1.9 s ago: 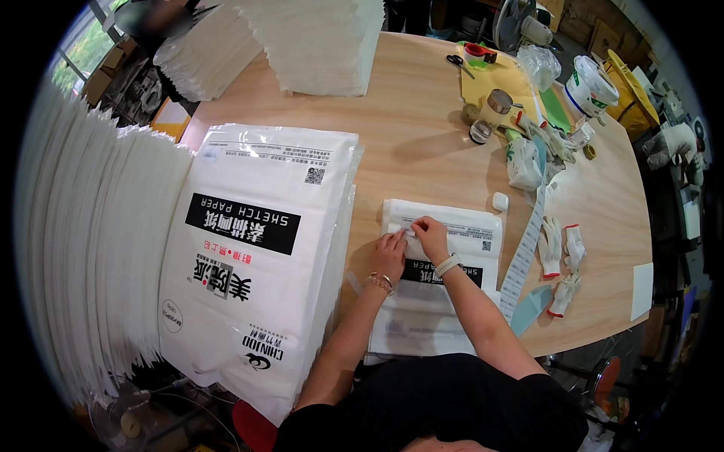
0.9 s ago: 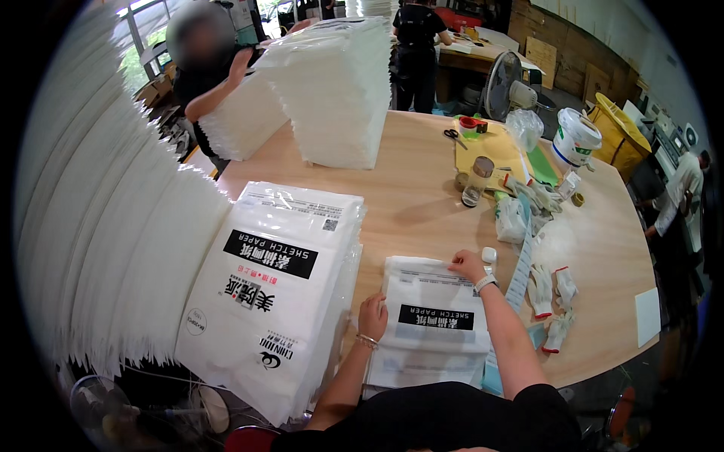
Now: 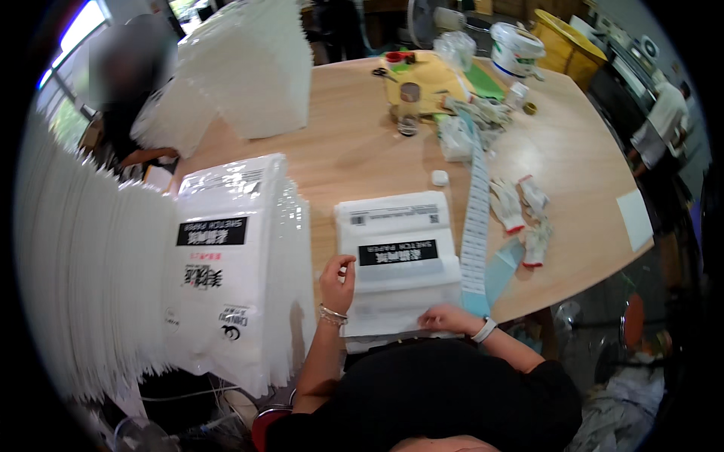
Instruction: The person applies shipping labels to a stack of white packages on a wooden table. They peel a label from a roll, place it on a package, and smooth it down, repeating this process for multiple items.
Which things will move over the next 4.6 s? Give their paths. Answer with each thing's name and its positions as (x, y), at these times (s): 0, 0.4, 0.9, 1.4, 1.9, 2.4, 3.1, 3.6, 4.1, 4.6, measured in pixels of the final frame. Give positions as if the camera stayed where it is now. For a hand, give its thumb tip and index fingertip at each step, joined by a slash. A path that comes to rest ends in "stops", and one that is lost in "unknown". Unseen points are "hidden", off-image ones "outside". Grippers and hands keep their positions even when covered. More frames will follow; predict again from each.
long label strip with blue backing: (475, 235) (493, 229) (484, 251) (477, 240) (475, 211) stops
white sketch paper bag: (397, 255) (397, 255) (397, 255) (397, 255) (397, 255) (397, 255) (397, 255) (402, 258) (395, 258) (401, 299)
small white label: hidden hidden hidden (489, 289) (452, 244) (362, 224) (364, 227) (367, 225) hidden hidden
left hand: (351, 264)/(352, 259) (429, 286)/(429, 279) (482, 293)/(479, 297) (482, 282)/(473, 289) (425, 264)/(424, 252) (359, 242)/(357, 234) (363, 245)/(362, 235) (359, 241)/(358, 232) (342, 257)/(338, 246) (389, 270)/(392, 266)
right hand: (431, 316)/(431, 315) (518, 280)/(521, 286) (502, 302)/(501, 307) (500, 294)/(499, 287) (458, 245)/(458, 240) (367, 220)/(368, 218) (366, 222)/(368, 218) (398, 207)/(404, 197) (400, 212)/(403, 211) (483, 294)/(488, 297)

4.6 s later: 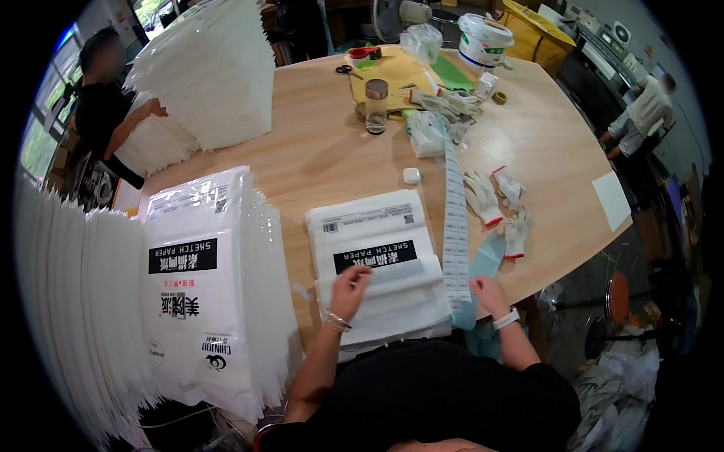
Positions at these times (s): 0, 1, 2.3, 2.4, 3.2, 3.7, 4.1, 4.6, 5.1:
long label strip with blue backing: (455, 237) (445, 232) (451, 213) (451, 213) (451, 213) (451, 213) (451, 213) (451, 213) (455, 238)
white sketch paper bag: (376, 260) (376, 260) (376, 260) (376, 260) (376, 260) (376, 260) (377, 262) (374, 280) (381, 300)
small white label: hidden (462, 283) (342, 232) (340, 232) (337, 232) (337, 232) hidden hidden hidden
left hand: (368, 277)/(370, 271) (463, 290)/(460, 291) (336, 251)/(332, 242) (336, 251)/(332, 243) (338, 252)/(336, 246) (340, 253)/(337, 242) (334, 249)/(331, 239) (310, 255)/(306, 247) (422, 292)/(424, 288)
right hand: (465, 290)/(470, 292) (468, 299)/(469, 289) (347, 225)/(350, 224) (345, 226)/(348, 224) (340, 224)/(342, 224) (338, 231)/(343, 221) (372, 208)/(376, 201) (383, 252)/(382, 250) (472, 295)/(473, 297)

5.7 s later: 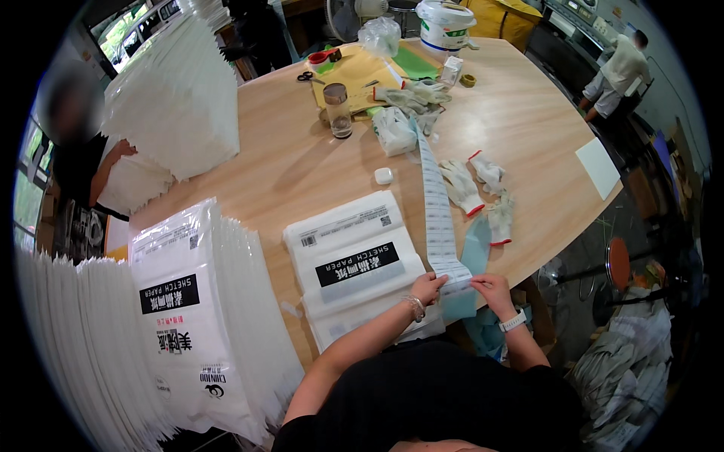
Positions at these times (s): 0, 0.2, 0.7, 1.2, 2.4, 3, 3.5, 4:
long label strip with blue backing: (439, 226) (435, 227) (424, 210) (424, 210) (424, 210) (424, 210) (424, 210) (439, 237)
white sketch paper bag: (358, 268) (358, 268) (358, 268) (358, 268) (361, 270) (359, 269) (369, 301) (369, 308)
small white label: (459, 282) (469, 274) (316, 241) (316, 244) (315, 243) hidden hidden hidden
left hand: (447, 275)/(446, 281) (448, 280)/(445, 285) (311, 261)/(308, 254) (314, 261)/(314, 256) (313, 262)/(309, 250) (298, 280)/(296, 276) (291, 284)/(289, 277) (429, 299)/(430, 299)
right hand: (473, 285)/(473, 281) (466, 272)/(467, 267) (323, 236)/(325, 235) (319, 237)/(321, 236) (342, 220)/(345, 210) (342, 220)/(344, 216) (373, 290)/(372, 289) (463, 294)/(469, 292)

